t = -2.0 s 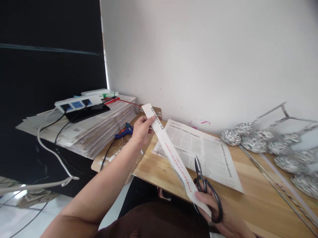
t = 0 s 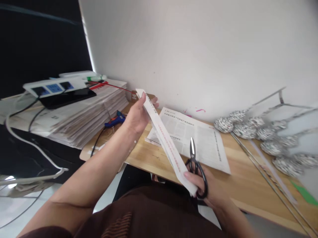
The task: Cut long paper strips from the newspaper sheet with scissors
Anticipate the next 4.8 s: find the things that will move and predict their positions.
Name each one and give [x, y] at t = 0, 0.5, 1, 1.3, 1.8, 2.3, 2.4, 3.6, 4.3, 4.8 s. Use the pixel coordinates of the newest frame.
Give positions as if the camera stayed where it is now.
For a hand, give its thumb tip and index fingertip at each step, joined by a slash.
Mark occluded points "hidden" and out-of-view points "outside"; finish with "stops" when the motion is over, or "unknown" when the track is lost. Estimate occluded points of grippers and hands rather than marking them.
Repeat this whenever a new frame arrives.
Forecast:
newspaper strip with red text: [166, 141] [169, 133] [166, 130] [165, 124] [167, 125] [168, 128] [168, 129] [169, 131] [172, 134] [172, 136]
black scissors: [194, 165] [184, 152] [185, 171] [186, 184] [185, 177] [186, 170] [187, 170] [187, 172] [187, 171] [192, 178]
left hand: [145, 92]/[153, 98] [176, 137]/[174, 138] [173, 131]/[173, 139] [170, 123]/[173, 131] [172, 124]/[174, 132] [175, 132]/[177, 131] [175, 132]/[177, 131] [176, 134]/[177, 137] [179, 139]/[179, 140] [173, 127]/[175, 136]
right hand: [184, 174]/[187, 175] [175, 157]/[178, 158] [175, 172]/[182, 181] [186, 195]/[184, 198] [184, 179]/[180, 190] [191, 167]/[176, 180] [192, 166]/[177, 181] [188, 167]/[178, 186] [192, 166]/[181, 185] [189, 175]/[191, 193]

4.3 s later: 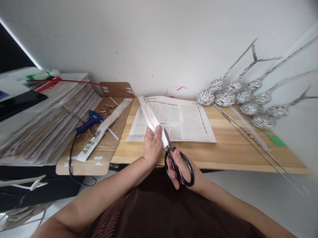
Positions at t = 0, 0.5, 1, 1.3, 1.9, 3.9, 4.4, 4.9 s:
newspaper strip with red text: [151, 120] [152, 122] [154, 123] [156, 122] [157, 122] hidden [163, 130] [167, 136]
black scissors: [171, 153] [177, 158] [176, 158] [178, 154] [179, 155] [179, 155] [179, 156] [178, 151]
left hand: [159, 124]/[161, 124] [149, 112]/[156, 121] [155, 113]/[159, 123] [159, 113]/[161, 123] [160, 113]/[163, 119] unknown
right hand: [175, 148]/[169, 167] [173, 157]/[179, 172] [174, 154]/[169, 171] [177, 151]/[171, 168] [177, 152]/[176, 170] [178, 151]/[179, 177] [176, 154]/[178, 174] [177, 147]/[166, 166]

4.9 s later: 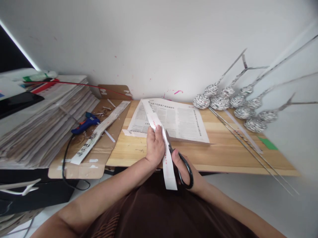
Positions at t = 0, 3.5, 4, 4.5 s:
newspaper strip with red text: [163, 138] [163, 168] [162, 164] hidden
black scissors: [174, 153] [170, 152] [172, 157] [168, 157]
left hand: [160, 123]/[161, 132] [157, 124]/[160, 131] [143, 116]/[152, 123] unknown
right hand: [172, 149]/[162, 168] [164, 152]/[168, 166] [162, 160]/[172, 168] [161, 159]/[167, 170]

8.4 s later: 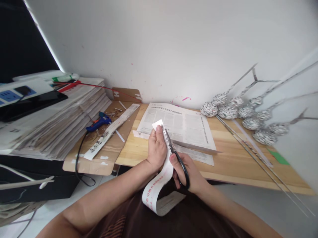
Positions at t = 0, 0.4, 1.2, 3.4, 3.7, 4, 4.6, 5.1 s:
newspaper strip with red text: hidden [151, 189] [147, 191] [131, 125] stops
black scissors: [174, 155] [174, 159] [174, 157] hidden [228, 140] stops
newspaper sheet: [177, 126] [177, 126] [177, 126] [177, 126] [175, 124] [172, 132] [172, 135] [173, 131]
newspaper strip with gray print: hidden [195, 156] [194, 157] [120, 130] stops

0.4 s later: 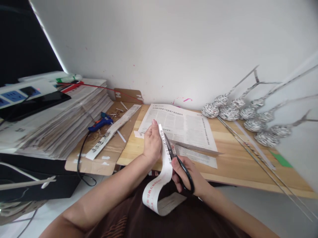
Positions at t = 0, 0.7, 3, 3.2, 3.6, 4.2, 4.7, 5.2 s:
newspaper strip with red text: [152, 190] [148, 192] [133, 125] stops
black scissors: [175, 160] [176, 158] hidden [230, 142] stops
newspaper sheet: [179, 128] [179, 128] [179, 128] [176, 125] [173, 133] [173, 136] [174, 132] [175, 131]
newspaper strip with gray print: [196, 157] [195, 159] [122, 131] stops
left hand: [154, 118]/[163, 133] [161, 124]/[165, 138] [151, 108]/[149, 108] [155, 145]/[157, 141] [145, 156]/[156, 151] [148, 161]/[160, 155] [145, 143]/[139, 141] [142, 141]/[138, 140]

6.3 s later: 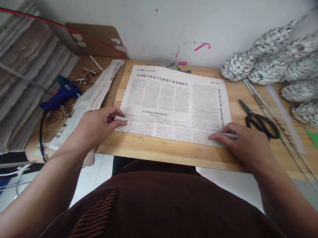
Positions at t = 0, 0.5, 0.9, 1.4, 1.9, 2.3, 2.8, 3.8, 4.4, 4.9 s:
left hand: [123, 120]/[122, 118] [146, 131]/[140, 124] [147, 145]/[158, 142] [156, 144]/[160, 142] [150, 136]/[142, 137] [143, 133]/[136, 135] [143, 132]/[134, 134] [137, 125]/[130, 128] [136, 121]/[127, 124] [134, 122]/[136, 117]
right hand: [211, 134]/[222, 137] [201, 139]/[210, 139] [194, 152]/[186, 148] [184, 150]/[182, 150] [195, 144]/[204, 149] [197, 142]/[209, 145] [197, 141]/[208, 145] [197, 141]/[210, 145] [198, 136]/[209, 141] [197, 132]/[208, 137]

